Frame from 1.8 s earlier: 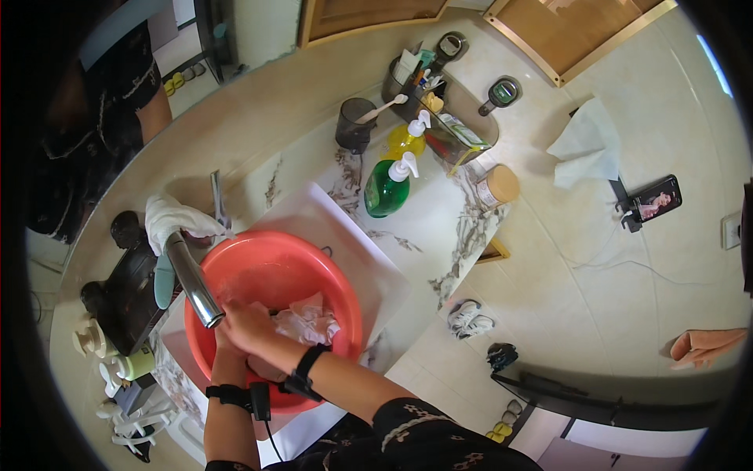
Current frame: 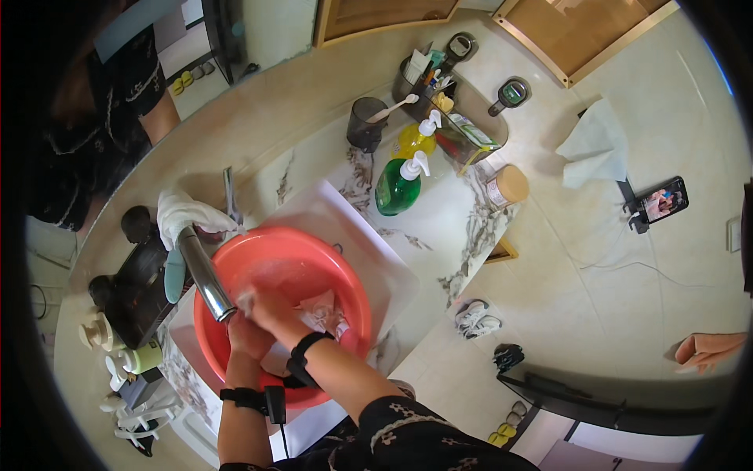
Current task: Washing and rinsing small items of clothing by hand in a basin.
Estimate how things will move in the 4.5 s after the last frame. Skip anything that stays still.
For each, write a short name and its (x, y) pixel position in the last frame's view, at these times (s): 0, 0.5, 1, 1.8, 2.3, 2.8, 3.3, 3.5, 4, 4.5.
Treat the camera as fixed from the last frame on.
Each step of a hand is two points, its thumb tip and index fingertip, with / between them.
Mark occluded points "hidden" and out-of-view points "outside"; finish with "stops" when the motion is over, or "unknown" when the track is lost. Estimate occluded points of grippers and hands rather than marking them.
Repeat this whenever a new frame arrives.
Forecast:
small white garment: (247, 303) (263, 321) (264, 299) (264, 290) (265, 294) (257, 348) (273, 298) (253, 329) (258, 348) (274, 350)
left hand: (235, 304)/(256, 294) (247, 305)/(265, 300) (239, 309)/(259, 302) (238, 305)/(248, 296) (238, 309)/(253, 305) (246, 314)/(260, 312) (247, 310)/(258, 304) (242, 312)/(257, 304) (251, 323)/(263, 326) (266, 333)/(271, 325)
right hand: (253, 300)/(253, 288) (253, 287)/(262, 288) (262, 293)/(260, 278) (286, 293)/(290, 284) (272, 295)/(277, 284) (236, 313)/(248, 308) (277, 295)/(277, 288) (256, 330)/(257, 330) (259, 360)/(264, 351) (269, 320)/(274, 325)

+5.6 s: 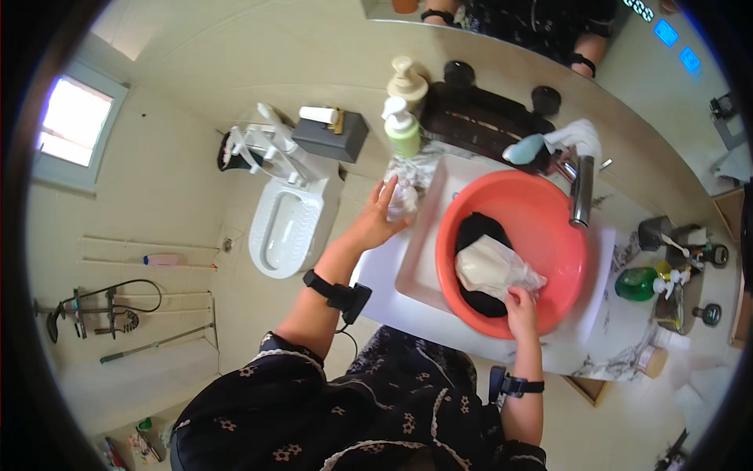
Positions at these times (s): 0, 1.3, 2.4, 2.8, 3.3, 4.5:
pale pink and white underwear: (495, 268) (504, 261) (489, 256) (498, 260) (513, 276) (506, 266)
left hand: (403, 219)/(390, 175) (502, 247)/(496, 249) (479, 252)/(476, 244) (494, 249)/(494, 252) (506, 271)/(514, 264) (507, 232)/(523, 247)
right hand: (507, 293)/(511, 286) (606, 282)/(602, 277) (669, 272)/(656, 283) (667, 272)/(653, 285) (598, 274)/(582, 278) (532, 265)/(514, 249)

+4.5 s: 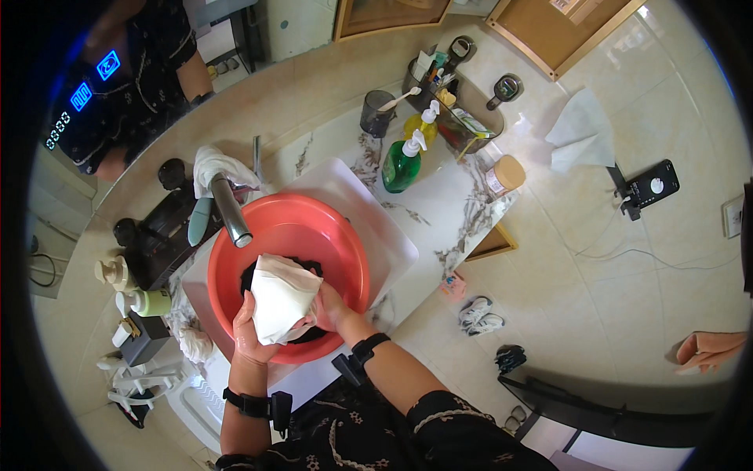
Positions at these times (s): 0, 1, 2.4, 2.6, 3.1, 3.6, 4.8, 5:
pale pink and white underwear: (284, 298) (298, 299) (303, 307) (304, 305) (300, 287) (307, 287) (291, 301) (300, 283)
left hand: (245, 286)/(276, 273) (286, 298)/(302, 285) (280, 292)/(296, 284) (274, 290)/(292, 281) (258, 289)/(269, 279) (229, 290)/(249, 286) (253, 273)/(271, 271) (265, 277)/(271, 274)
right hand: (309, 266)/(289, 271) (288, 278)/(294, 269) (305, 268)/(314, 278) (296, 292)/(300, 286) (331, 248)/(322, 253) (362, 246)/(349, 233) (323, 295)/(313, 273) (337, 255)/(335, 239)

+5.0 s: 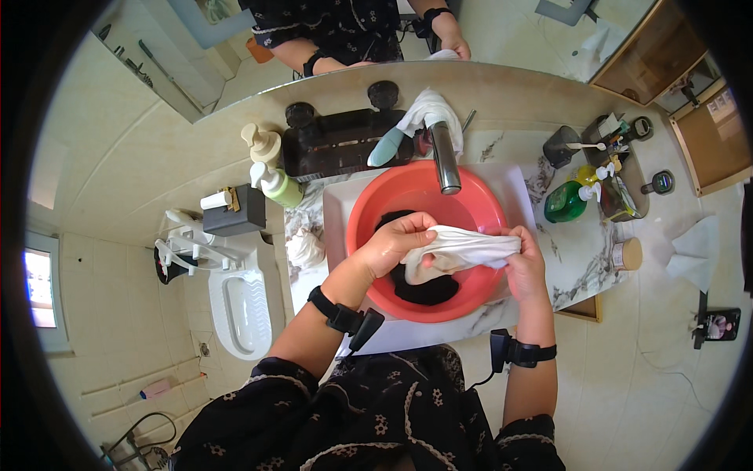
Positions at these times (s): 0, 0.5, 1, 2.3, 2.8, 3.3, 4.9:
pale pink and white underwear: (456, 251) (461, 261) (459, 244) (451, 249) (458, 251) (451, 248) (419, 249)
left hand: (432, 230)/(436, 230) (421, 222)/(466, 222) (453, 237)/(470, 233) (443, 240)/(459, 232) (445, 230)/(468, 235) (422, 241)/(453, 245) (432, 245)/(459, 240)
right hand: (497, 245)/(502, 232) (504, 256)/(497, 250) (495, 252)/(494, 229) (589, 180)/(582, 196) (518, 219)/(504, 220) (420, 269)/(435, 241) (428, 252)/(437, 227)

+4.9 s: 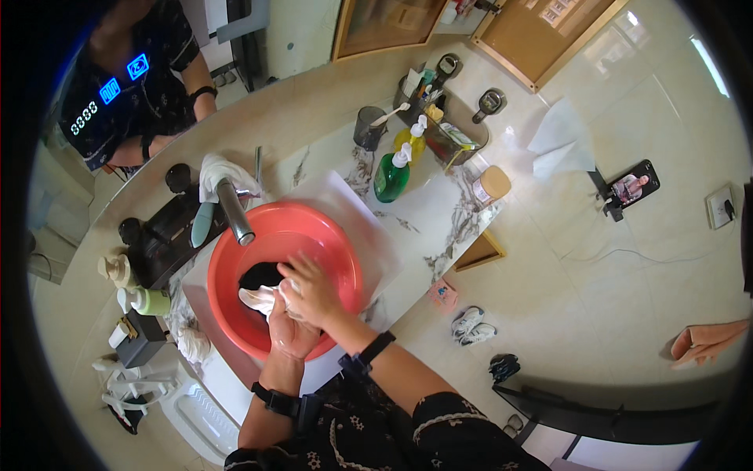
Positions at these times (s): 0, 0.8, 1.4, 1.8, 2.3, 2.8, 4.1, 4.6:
pale pink and white underwear: (268, 298) (276, 313) (277, 299) (285, 306) (252, 309) (284, 306) (291, 298) (277, 308)
left hand: (276, 289)/(298, 271) (272, 292)/(296, 272) (271, 286)/(290, 269) (276, 292)/(296, 273) (265, 305)/(283, 279) (287, 290)/(306, 275) (286, 287)/(300, 272) (280, 288)/(284, 281)
right hand: (278, 296)/(275, 270) (285, 290)/(285, 267) (284, 286)/(280, 265) (286, 291)/(280, 272) (270, 302)/(278, 283) (292, 284)/(290, 269) (296, 276)/(302, 269) (286, 280)/(295, 280)

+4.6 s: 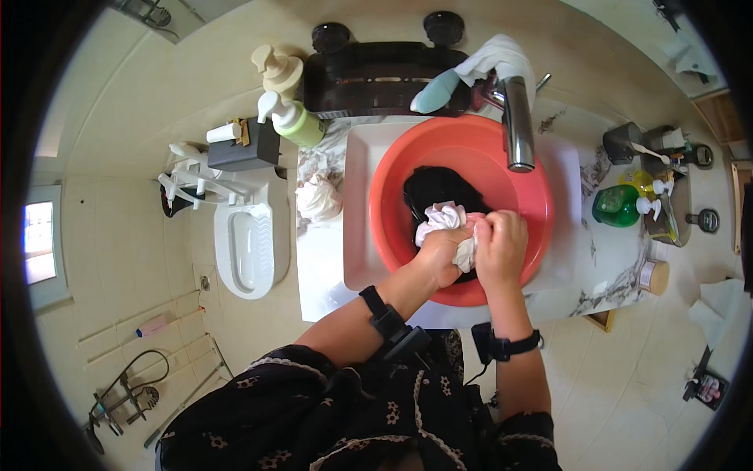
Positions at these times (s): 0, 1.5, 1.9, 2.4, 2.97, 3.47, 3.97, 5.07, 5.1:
pale pink and white underwear: (449, 232) (453, 223) (458, 222) (463, 225) (471, 247) (461, 231) (464, 251) (465, 240) (469, 239)
left hand: (467, 216)/(476, 212) (464, 204)/(457, 224) (443, 204)/(454, 227) (459, 206)/(469, 215) (469, 216)/(478, 232) (444, 199)/(460, 206) (461, 211)/(472, 221) (445, 221)/(456, 214) (446, 222)/(460, 213)
right hand: (484, 216)/(490, 223) (475, 204)/(463, 197) (495, 198)/(486, 191) (461, 215)/(468, 209) (488, 212)/(486, 209) (456, 256)/(463, 248) (474, 224)/(474, 211) (480, 239)/(481, 219) (481, 239)/(485, 217)

